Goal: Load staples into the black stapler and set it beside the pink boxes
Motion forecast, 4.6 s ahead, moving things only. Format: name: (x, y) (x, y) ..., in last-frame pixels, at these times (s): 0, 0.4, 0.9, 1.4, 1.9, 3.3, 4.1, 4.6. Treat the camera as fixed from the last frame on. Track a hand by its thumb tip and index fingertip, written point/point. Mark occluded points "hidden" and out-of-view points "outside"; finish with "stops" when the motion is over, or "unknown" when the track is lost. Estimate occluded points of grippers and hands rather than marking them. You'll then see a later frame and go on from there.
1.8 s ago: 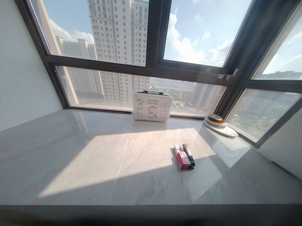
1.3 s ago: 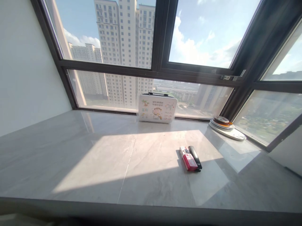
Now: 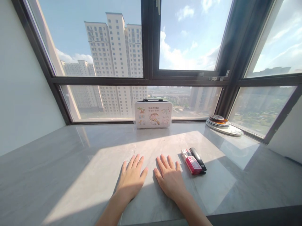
black stapler: (198, 160) (198, 160) (198, 160) (198, 160) (198, 160) (173, 166) (164, 170) (158, 173)
pink staple box: (193, 169) (193, 169) (193, 169) (193, 169) (193, 169) (193, 169) (161, 188) (163, 192)
pink staple box: (193, 163) (193, 163) (193, 163) (193, 163) (193, 163) (127, 167) (122, 178) (122, 178)
left hand: (146, 169)/(144, 158) (146, 170)/(144, 158) (146, 170)/(144, 158) (146, 170)/(141, 158) (146, 170)/(141, 158) (130, 169)/(129, 167) (161, 195)/(157, 182) (156, 203)/(151, 180)
right hand: (157, 170)/(157, 158) (157, 171)/(157, 159) (158, 171)/(157, 160) (158, 170)/(157, 160) (204, 155)/(201, 156) (172, 163)/(173, 162) (166, 170)/(159, 163) (170, 152)/(166, 152)

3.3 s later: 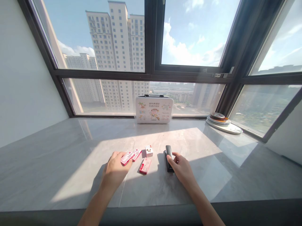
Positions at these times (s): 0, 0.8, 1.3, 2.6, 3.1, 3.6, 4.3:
black stapler: (169, 158) (160, 161) (154, 163) (159, 164) stops
pink staple box: (145, 166) (158, 177) (159, 181) (158, 178) (147, 177) (155, 178) (154, 175)
pink staple box: (127, 158) (122, 168) stops
left hand: (129, 159)/(128, 158) (157, 183)/(154, 172) (152, 190)/(149, 170) (147, 184)/(147, 176) (147, 183)/(148, 175) (142, 179)/(139, 179) (152, 180)/(151, 172)
right hand: (169, 156)/(170, 155) (162, 161)/(157, 155) (167, 145)/(164, 145) (163, 167)/(164, 168) (146, 163)/(146, 164) (162, 171)/(164, 177) (179, 157)/(178, 157)

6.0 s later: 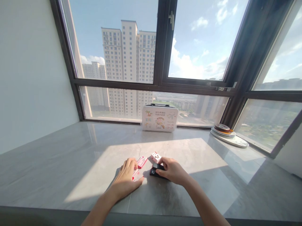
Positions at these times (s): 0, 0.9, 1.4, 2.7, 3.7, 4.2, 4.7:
black stapler: (159, 171) (163, 165) hidden (132, 163) stops
pink staple box: (138, 177) hidden hidden (123, 168) stops
pink staple box: (135, 173) hidden hidden (116, 167) stops
pink staple box: (142, 162) (149, 156) (121, 154) stops
small white box: (156, 158) (155, 156) (127, 154) stops
left hand: (141, 176)/(139, 168) (156, 166)/(158, 156) (126, 163)/(129, 155) (159, 171)/(157, 160) stops
right hand: (158, 171)/(160, 167) (162, 160)/(164, 164) unknown

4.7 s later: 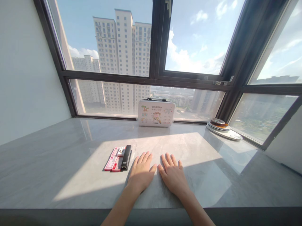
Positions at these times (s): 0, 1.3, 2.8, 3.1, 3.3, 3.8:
black stapler: (126, 158) (126, 158) (126, 157) (137, 159) (150, 162) (155, 158)
left hand: (155, 165)/(152, 154) (154, 166)/(153, 155) (150, 209)/(153, 190) (143, 200)/(147, 193) (153, 184)/(149, 168) (151, 177)/(148, 162)

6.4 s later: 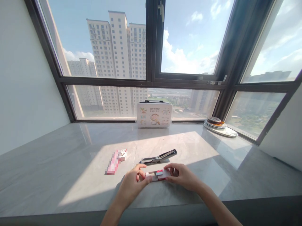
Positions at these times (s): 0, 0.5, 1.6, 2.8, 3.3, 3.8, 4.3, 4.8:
black stapler: (158, 159) (158, 159) (158, 159) (158, 159) (161, 163) (161, 164) (153, 164) (162, 164)
strip of staples: (159, 173) (161, 172) hidden (161, 171) (150, 166) hidden hidden hidden
left hand: (151, 176)/(148, 167) (147, 169)/(146, 174) (152, 172)/(151, 179) (146, 164)/(143, 159) (150, 171)/(150, 168) (150, 171)/(148, 167) (150, 172)/(148, 168) (156, 186)/(170, 186)
right hand: (167, 178)/(165, 170) (162, 179)/(159, 171) (161, 174)/(161, 175) (163, 171)/(161, 170) (152, 166)/(151, 165) (165, 166)/(168, 173) (152, 165)/(155, 162) (160, 164)/(162, 161)

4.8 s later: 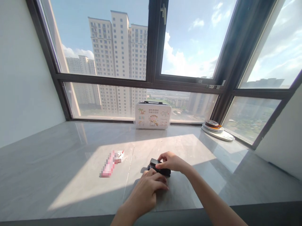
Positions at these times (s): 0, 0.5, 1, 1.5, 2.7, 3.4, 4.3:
black stapler: (159, 168) (163, 171) (159, 172) (158, 172) (157, 173) (158, 172) (166, 172)
pink staple box: (153, 182) (149, 180) (152, 183) (152, 183) (152, 183) (152, 183) (160, 185)
pink staple box: (107, 170) (107, 170) (112, 167) (135, 180) (151, 180) (151, 180) (159, 180)
pink staple box: (111, 157) (111, 157) (111, 157) (111, 157) (115, 180) (151, 175) (158, 175)
small white box: (119, 156) (119, 156) (119, 156) (119, 156) (119, 156) (121, 156) (156, 162)
left hand: (152, 191)/(167, 191) (145, 188)/(150, 177) (116, 166)/(116, 157) (134, 188)/(136, 180) (116, 187)/(116, 179) (123, 153)/(123, 159) (160, 162)/(154, 174)
right hand: (158, 167)/(159, 164) (162, 167)/(159, 167) (162, 165)/(160, 163) (159, 170)/(158, 167) (158, 170)/(158, 165) (158, 178)/(162, 166) (162, 191)/(161, 178)

